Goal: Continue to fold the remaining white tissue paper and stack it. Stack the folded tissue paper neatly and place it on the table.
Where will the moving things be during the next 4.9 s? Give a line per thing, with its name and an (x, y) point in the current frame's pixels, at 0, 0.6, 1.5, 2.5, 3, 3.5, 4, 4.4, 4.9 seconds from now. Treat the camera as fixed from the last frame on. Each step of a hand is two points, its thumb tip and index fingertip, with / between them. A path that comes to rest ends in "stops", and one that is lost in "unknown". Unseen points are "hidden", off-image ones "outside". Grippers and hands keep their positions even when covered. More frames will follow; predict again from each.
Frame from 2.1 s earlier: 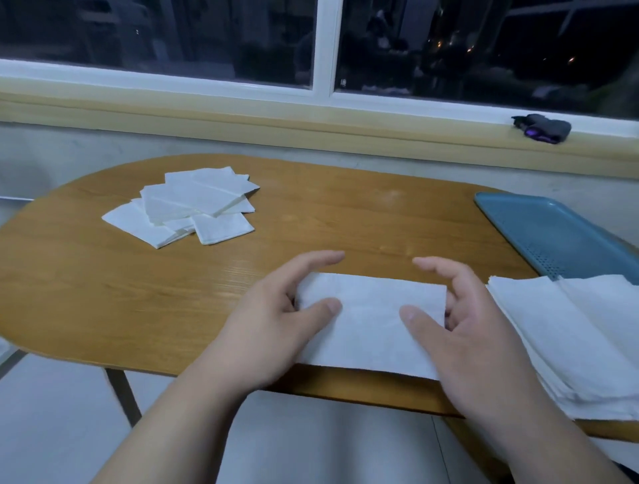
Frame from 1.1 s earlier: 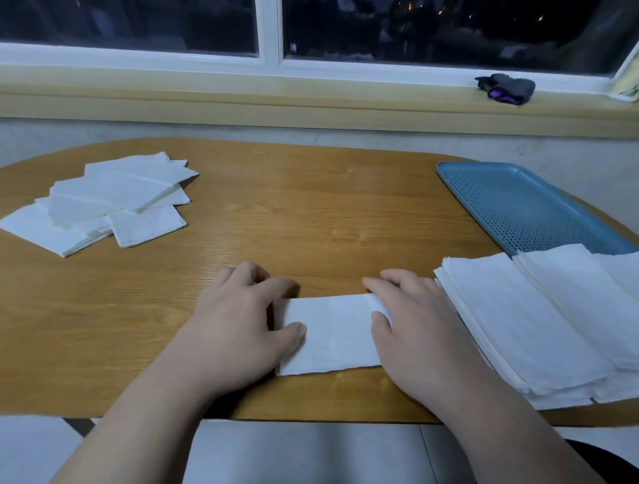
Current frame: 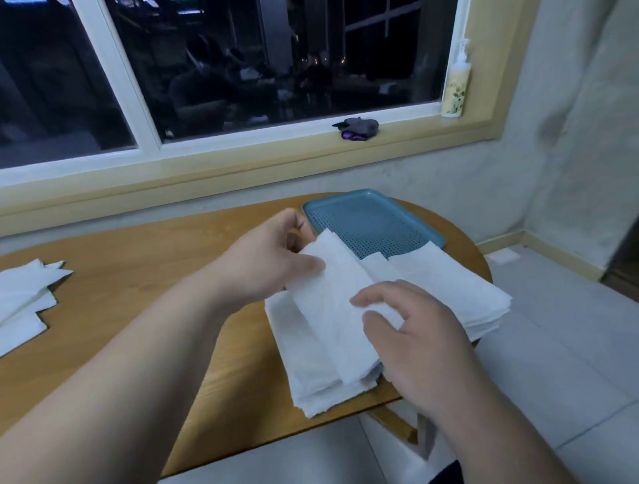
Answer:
folded white tissue: (337, 304) (378, 305) (372, 298) stops
white tissue sheet: (20, 289) (20, 289) (20, 289) (15, 305) (78, 319) (176, 376) (199, 387) (202, 399) (202, 410)
left hand: (322, 263)/(311, 244) (365, 275)/(368, 273) (85, 368)/(88, 369) outside outside (65, 454)/(81, 452) (97, 411)/(106, 372) outside/(143, 439) (90, 460)/(96, 465)
right hand: (366, 314)/(348, 307) (400, 326)/(398, 315) (105, 378)/(123, 365) outside (51, 344)/(46, 355) (158, 425)/(151, 435) (174, 413)/(172, 384) (149, 471)/(175, 435) (174, 411)/(163, 431)

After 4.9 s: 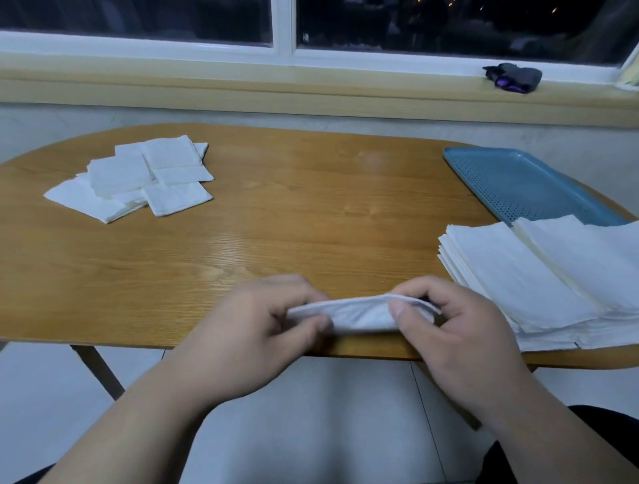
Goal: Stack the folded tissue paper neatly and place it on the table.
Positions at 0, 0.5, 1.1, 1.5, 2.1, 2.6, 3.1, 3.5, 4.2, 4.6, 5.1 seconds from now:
white tissue sheet: (359, 313) (322, 301) (214, 267) (142, 239) (99, 215) (98, 214) (67, 206) (66, 207) (62, 206) (54, 225) (72, 219)
white tissue sheet: (120, 175) (120, 175) (120, 175) (120, 175) (120, 175) (120, 175) (120, 175) (116, 173) (118, 172) (169, 203) (155, 216)
left hand: (327, 319)/(335, 325) (286, 285)/(313, 258) (201, 276)/(213, 269) (146, 253)/(157, 246) (114, 237)/(127, 225) (114, 234)/(127, 222) (79, 227)/(95, 214) (76, 229)/(91, 214) (72, 226)/(86, 212) (76, 241)/(83, 224) (96, 225)/(102, 197)
right hand: (393, 303)/(388, 316) (363, 274)/(349, 252) (292, 255)/(282, 239) (191, 185)/(188, 180) (136, 182)/(135, 179) (121, 175)/(124, 179) (131, 171)/(131, 182) (123, 178)/(125, 188) (127, 151)/(122, 159) (187, 164)/(181, 169) (194, 209)/(176, 198)

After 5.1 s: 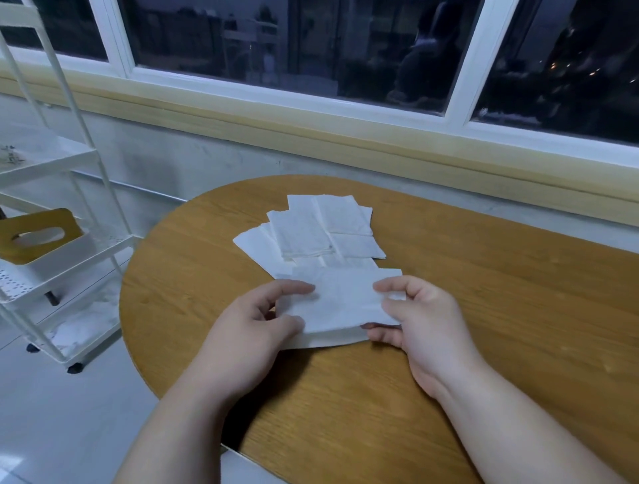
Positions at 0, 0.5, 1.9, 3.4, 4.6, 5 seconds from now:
white tissue sheet: (324, 339) (315, 355) hidden hidden hidden hidden
white tissue sheet: (339, 299) (333, 317) (302, 313) (278, 322) hidden hidden
white tissue sheet: (299, 233) (299, 233) (275, 229) (332, 323) (269, 315) (265, 313)
left hand: (309, 319)/(320, 286) (306, 316)/(322, 297) (242, 314)/(273, 289) (261, 321)/(283, 307) (236, 308)/(264, 302) (237, 309)/(264, 296)
right hand: (386, 306)/(372, 291) (367, 308)/(353, 297) (289, 244)/(287, 254) (367, 308)/(359, 267) (279, 255)/(289, 249) (282, 250)/(287, 256)

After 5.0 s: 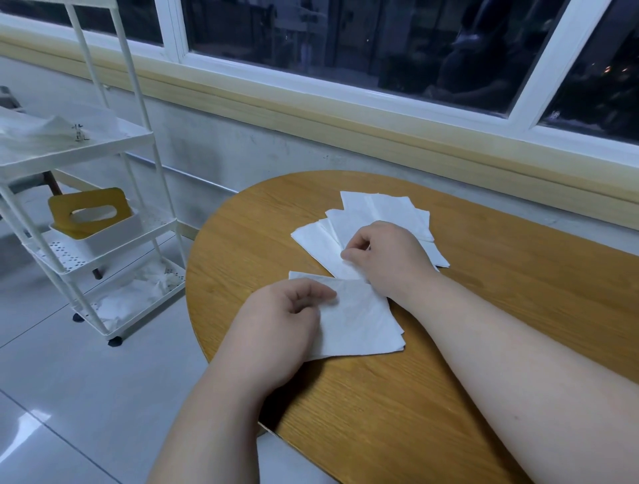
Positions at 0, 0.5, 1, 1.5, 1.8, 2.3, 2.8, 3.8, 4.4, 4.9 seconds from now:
white tissue sheet: (351, 319) (353, 318) (363, 333) (331, 339) hidden hidden hidden hidden hidden hidden
white tissue sheet: (345, 232) (370, 249) (399, 302) (407, 335) (391, 344) (382, 341) (376, 345) (413, 361) outside outside
white tissue sheet: hidden hidden hidden hidden (419, 269) (419, 269) (419, 269) (478, 301) outside outside
left hand: (308, 308)/(339, 299) (304, 306)/(337, 297) (325, 314)/(353, 308) (344, 319)/(362, 297) (367, 310)/(368, 269) (349, 334)/(402, 290) (325, 332)/(367, 331) (370, 338)/(406, 337) outside outside
right hand: (345, 249)/(349, 256) (399, 242)/(407, 251) (437, 311)/(430, 294) (449, 315)/(442, 309) (433, 316)/(421, 316) (415, 308)/(401, 305) (415, 296)/(402, 286) (552, 280)/(542, 275) outside outside

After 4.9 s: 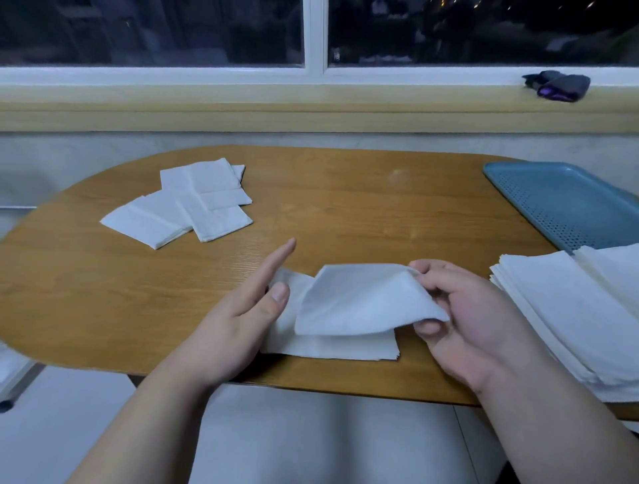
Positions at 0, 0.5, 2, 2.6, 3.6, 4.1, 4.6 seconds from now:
white tissue sheet: (364, 299) (337, 320) outside outside outside stops
left hand: (284, 285)/(296, 234) (299, 308)/(307, 243) outside outside outside outside outside
right hand: (409, 288)/(404, 275) (389, 296)/(374, 287) outside outside outside outside outside

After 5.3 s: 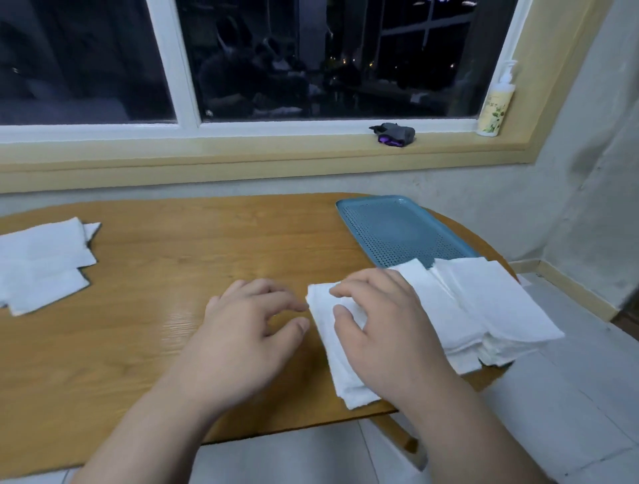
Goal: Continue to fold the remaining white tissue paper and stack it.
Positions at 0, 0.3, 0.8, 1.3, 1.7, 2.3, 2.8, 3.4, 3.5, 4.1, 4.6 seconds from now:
white tissue sheet: (42, 286) (42, 286) (42, 286) (32, 282) (22, 297) (101, 378) (116, 403) stops
white tissue sheet: hidden hidden hidden hidden hidden (64, 289) (64, 289) (64, 289) (60, 289) (111, 324) (137, 365)
left hand: (307, 319)/(314, 308) (131, 321)/(144, 312) outside outside outside (26, 364)/(34, 358) (1, 362)/(6, 341) outside outside outside (23, 353)/(23, 328)
right hand: (342, 303)/(330, 295) (169, 317)/(161, 307) (21, 308)/(22, 301) (14, 302)/(12, 312) (35, 320)/(20, 330) (110, 341)/(113, 309) (68, 325)/(62, 317) (1, 317)/(1, 322) (3, 311)/(1, 319) (35, 302)/(15, 315) (94, 334)/(87, 303)

